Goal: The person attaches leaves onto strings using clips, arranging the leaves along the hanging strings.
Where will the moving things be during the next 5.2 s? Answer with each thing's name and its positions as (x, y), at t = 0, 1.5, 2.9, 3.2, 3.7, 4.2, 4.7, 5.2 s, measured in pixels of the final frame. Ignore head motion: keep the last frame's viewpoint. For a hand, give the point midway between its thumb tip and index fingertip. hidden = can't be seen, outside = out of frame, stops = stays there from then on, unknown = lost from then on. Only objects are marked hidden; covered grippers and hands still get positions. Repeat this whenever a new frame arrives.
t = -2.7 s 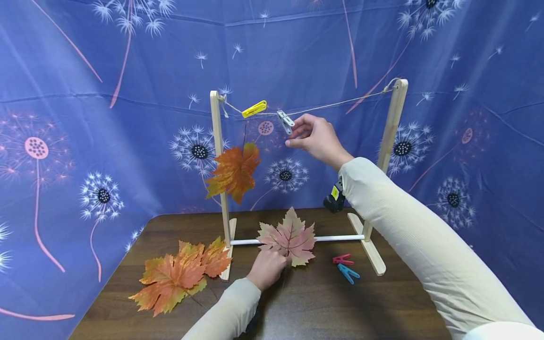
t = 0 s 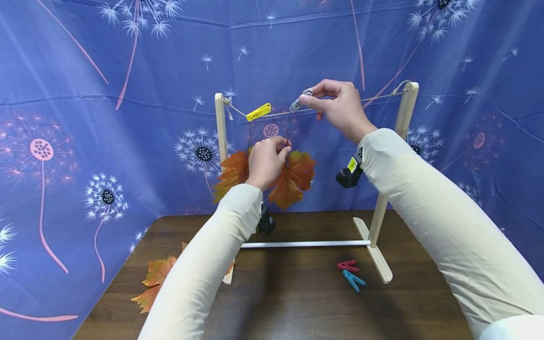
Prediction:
orange maple leaf: (292, 177) (286, 181) (278, 176) stops
gray clothespin: (300, 101) (293, 112) stops
left hand: (296, 146) (293, 148) (262, 187) (251, 213) (224, 254) (214, 287) (211, 303) (210, 310)
right hand: (307, 96) (304, 97) (341, 178) (352, 201) (360, 233) (362, 254) (362, 274) (363, 282)

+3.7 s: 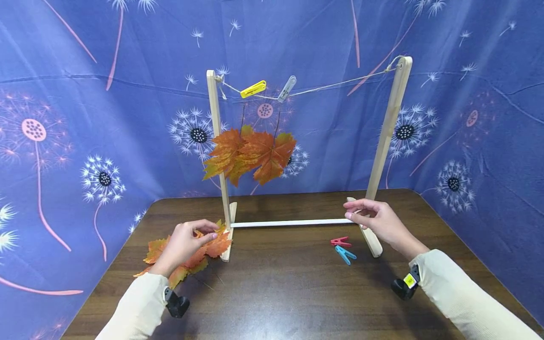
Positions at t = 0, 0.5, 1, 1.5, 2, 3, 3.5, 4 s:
orange maple leaf: (165, 259) (165, 259) (165, 259) (165, 259) (166, 257) (168, 262) (191, 269) (214, 256)
blue clothespin: (345, 254) (345, 254) (345, 254) (345, 255) (345, 255) (343, 239) (344, 224) (344, 208)
left hand: (221, 234) (212, 265) (209, 280) (209, 286) (208, 287) (215, 264) (231, 241) (244, 219)
right hand: (352, 212) (354, 232) (354, 251) (354, 259) (355, 264) (353, 243) (354, 224) (354, 205)

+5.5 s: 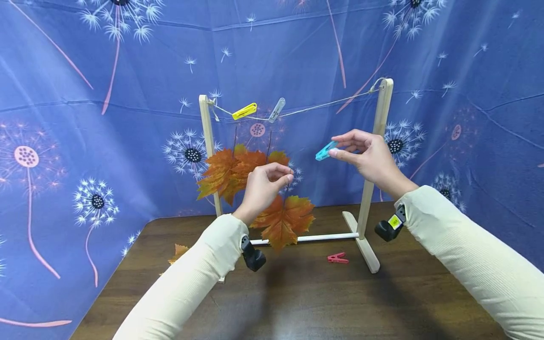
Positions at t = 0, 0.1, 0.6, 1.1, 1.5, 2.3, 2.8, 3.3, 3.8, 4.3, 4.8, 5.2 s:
orange maple leaf: (284, 219) (285, 215) (294, 195) (301, 181) (305, 175) (303, 173) (304, 173) (306, 175) (302, 176) (296, 173) stops
blue clothespin: (326, 151) (325, 146) (322, 114) (316, 99) (310, 105) stops
left hand: (298, 175) (300, 171) (306, 147) (310, 132) (309, 125) (308, 125) (310, 126) (312, 129) (310, 131) (305, 132) (294, 141) (274, 167)
right hand: (337, 145) (337, 139) (333, 106) (326, 88) (321, 93) (319, 94) (321, 96) (323, 101) (323, 103) (329, 102) (323, 122) (318, 151)

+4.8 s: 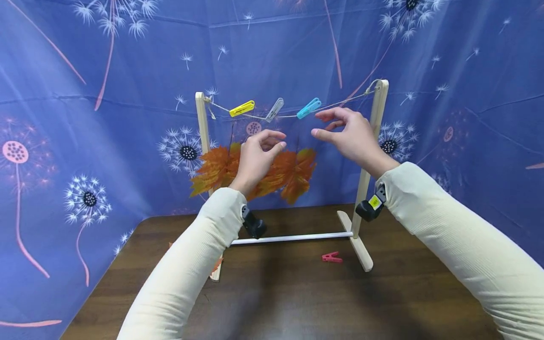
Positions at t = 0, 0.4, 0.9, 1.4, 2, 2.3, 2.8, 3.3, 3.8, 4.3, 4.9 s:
orange maple leaf: (217, 264) (217, 264) (217, 264) (217, 264) (217, 264) (217, 264) (217, 264) (217, 264) (191, 259) (189, 258) (184, 263)
left hand: (291, 140) (270, 166) (240, 215) (226, 251) (212, 283) (213, 292) (211, 299) stops
right hand: (320, 121) (315, 150) (322, 178) (329, 207) (335, 233) (336, 242) (343, 253) (339, 258) stops

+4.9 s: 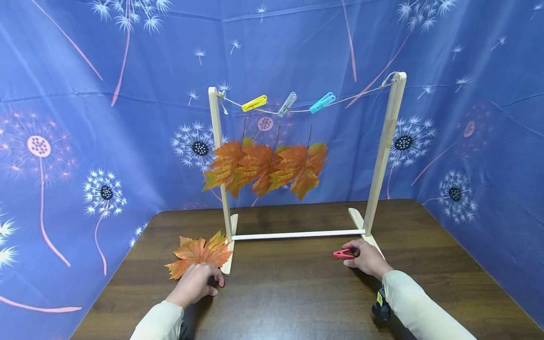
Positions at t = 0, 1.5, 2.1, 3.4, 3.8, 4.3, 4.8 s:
orange maple leaf: (200, 256) (197, 257) (189, 280) (282, 248) (300, 228) (317, 204) (335, 186)
red clothespin: (343, 254) (344, 255) (339, 244) (342, 192) (352, 167) (361, 124) (370, 93)
left hand: (222, 295) (223, 295) (243, 276) (300, 208) (320, 185) (338, 162) (352, 138)
right hand: (350, 259) (352, 261) (346, 249) (353, 191) (363, 163) (372, 120) (383, 83)

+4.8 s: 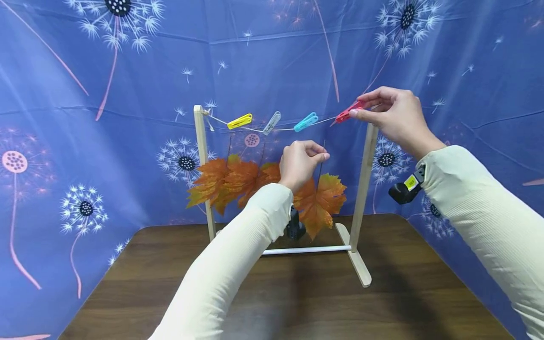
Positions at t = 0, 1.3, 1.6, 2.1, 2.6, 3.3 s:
orange maple leaf: (317, 201) (334, 174) (332, 174) (331, 173) (326, 172) (324, 180)
left hand: (334, 154) (343, 129) (341, 129) (342, 129) (340, 130) (321, 143)
right hand: (361, 103) (355, 104) (354, 105) (353, 105) (354, 100) (352, 120)

